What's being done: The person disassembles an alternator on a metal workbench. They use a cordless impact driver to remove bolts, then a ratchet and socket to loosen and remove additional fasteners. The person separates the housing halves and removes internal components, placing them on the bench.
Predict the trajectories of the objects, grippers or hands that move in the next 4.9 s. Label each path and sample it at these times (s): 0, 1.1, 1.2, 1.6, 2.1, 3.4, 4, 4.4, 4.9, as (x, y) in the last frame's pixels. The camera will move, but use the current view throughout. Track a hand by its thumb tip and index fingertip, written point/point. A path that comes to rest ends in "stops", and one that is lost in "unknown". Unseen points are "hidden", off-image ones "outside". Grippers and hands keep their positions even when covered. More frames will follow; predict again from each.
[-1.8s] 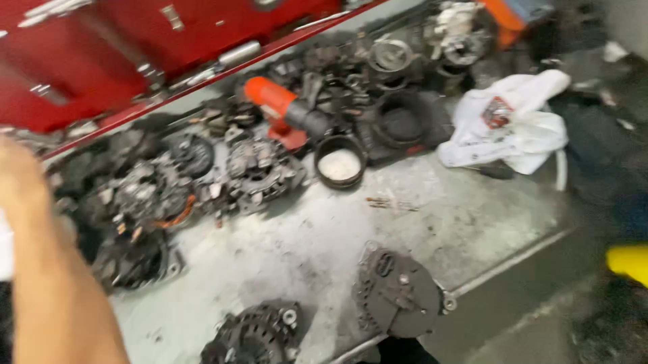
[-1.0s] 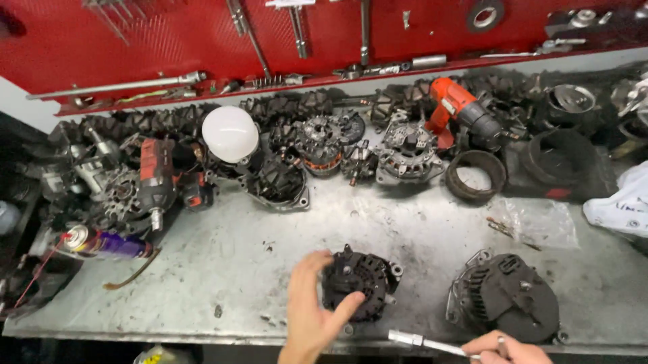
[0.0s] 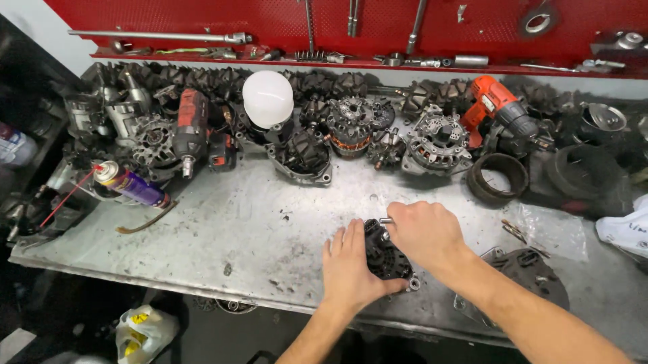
black alternator with slotted cover: (383, 255) (371, 257) (368, 254) (369, 258) (374, 250) (376, 244) (301, 225) (293, 217) (311, 206)
alternator with smooth dark cover: (521, 283) (521, 283) (521, 283) (521, 283) (521, 283) (521, 283) (521, 283) (521, 283) (538, 305)
steel T-handle socket wrench: (387, 226) (388, 242) (388, 242) (389, 242) (403, 228) (406, 209) (570, 332) (628, 318) (597, 275)
left hand: (404, 285)/(356, 224) (408, 267)/(380, 224) (408, 267)/(381, 224) (408, 268)/(392, 230) (392, 278)/(401, 237) (393, 277)/(401, 237) (313, 242)/(308, 201) (282, 249)/(291, 188) (550, 350)/(539, 262)
right hand: (394, 223)/(405, 221) (403, 231)/(404, 229) (403, 233)/(405, 229) (386, 222)/(385, 241) (384, 245)/(414, 238) (401, 215)/(405, 210) (596, 334)/(571, 321) outside/(641, 304) (603, 275)/(590, 266)

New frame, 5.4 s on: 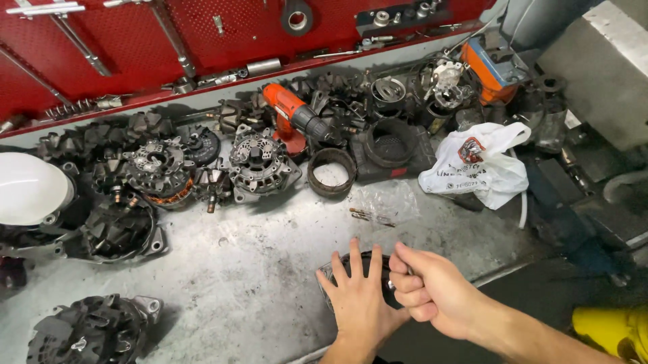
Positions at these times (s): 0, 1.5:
steel T-handle socket wrench: (392, 281) (412, 273)
left hand: (407, 299)/(376, 246) (398, 303)/(397, 257)
right hand: (398, 247)/(407, 270) (404, 277)/(399, 270)

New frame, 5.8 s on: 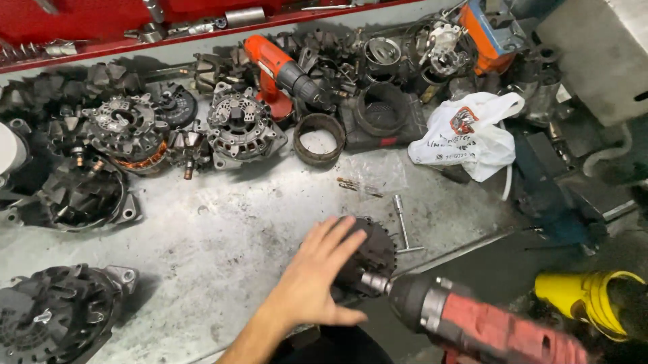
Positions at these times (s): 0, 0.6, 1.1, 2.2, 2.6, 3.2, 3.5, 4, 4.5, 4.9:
alternator with smooth dark cover: (356, 258) (367, 261) (374, 260) (374, 257) (382, 258) (368, 264) stops
red and black cordless impact driver: (486, 326) (478, 288) (463, 288) (453, 268) (541, 281) (486, 294) (461, 282) (452, 298) (450, 269) (456, 306)
left hand: (362, 318)/(364, 232) (361, 311)/(350, 232) (379, 303)/(345, 239) (375, 304)/(374, 232) (377, 305)/(388, 241) (390, 318)/(387, 266) (384, 304)/(384, 266) (381, 308)/(384, 268) (383, 309)/(390, 264) (382, 294)/(387, 270)
right hand: outside/(481, 357) (476, 338)/(464, 300) (466, 331)/(453, 304) (454, 318)/(430, 288) (538, 341)/(530, 277) (485, 347)/(472, 311) (459, 329)/(443, 306) (484, 340)/(419, 272) (457, 313)/(440, 291) (464, 362)/(438, 325)

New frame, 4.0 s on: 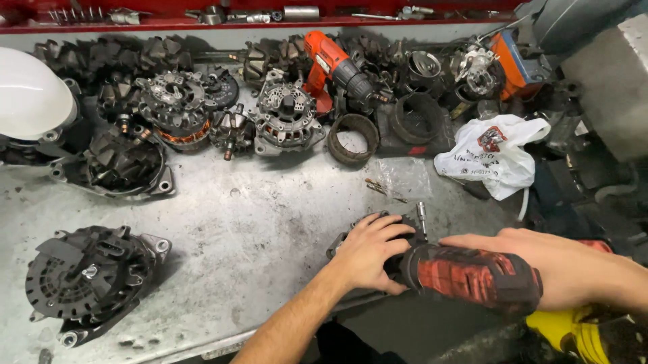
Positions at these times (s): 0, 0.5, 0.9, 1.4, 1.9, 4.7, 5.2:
alternator with smooth dark cover: (383, 251) (382, 251) (386, 249) (396, 243) (389, 246) stops
red and black cordless impact driver: (476, 276) (476, 253) (501, 287) (577, 254) (522, 200) hidden hidden
left hand: (399, 289)/(405, 252) (402, 288)/(411, 248) (403, 274)/(409, 252) (415, 266)/(412, 256) (319, 202)/(314, 204) unknown
right hand: (505, 313)/(445, 253) (478, 292)/(461, 273) (488, 330)/(464, 297) (534, 264)/(532, 262) (491, 210)/(487, 209) unknown

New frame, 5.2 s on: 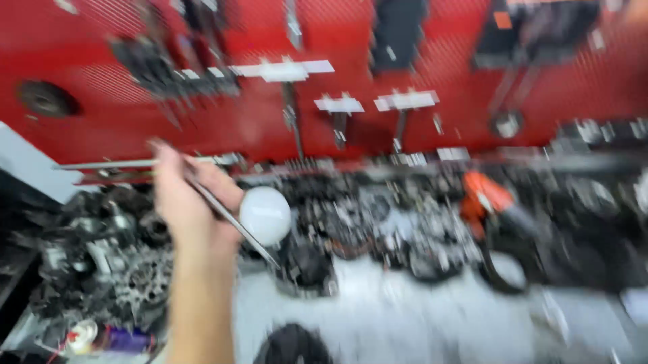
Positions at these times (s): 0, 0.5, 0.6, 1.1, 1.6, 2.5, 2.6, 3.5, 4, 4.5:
long screwdriver with brown handle: (213, 202) (527, 348) (626, 352) outside outside outside outside outside outside (560, 360)
left hand: (156, 149)/(182, 165) (483, 262)/(515, 306) (647, 345)/(630, 341) outside outside outside outside outside outside/(478, 351) outside/(472, 346)

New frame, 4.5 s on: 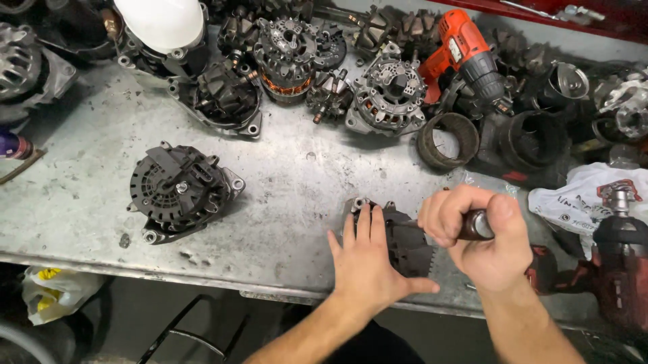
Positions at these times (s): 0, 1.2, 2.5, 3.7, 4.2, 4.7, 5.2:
alternator with smooth dark cover: (393, 243) (399, 278) (418, 282) (421, 280) (423, 278) (417, 272) (409, 272)
long screwdriver with brown handle: (451, 224) (497, 296) (531, 339) (528, 328) (533, 310) (514, 301) (457, 254)
left hand: (432, 287)/(377, 207) (470, 298)/(454, 275) (445, 310)/(451, 294) (451, 319)/(474, 301) (452, 316)/(451, 287) (414, 297)/(424, 285) (402, 307)/(412, 277)
right hand: (497, 199)/(459, 235) (518, 314)/(543, 293) outside/(547, 323) (478, 329)/(512, 270) (491, 314)/(533, 283) (473, 307)/(504, 275) (426, 268)/(446, 231)

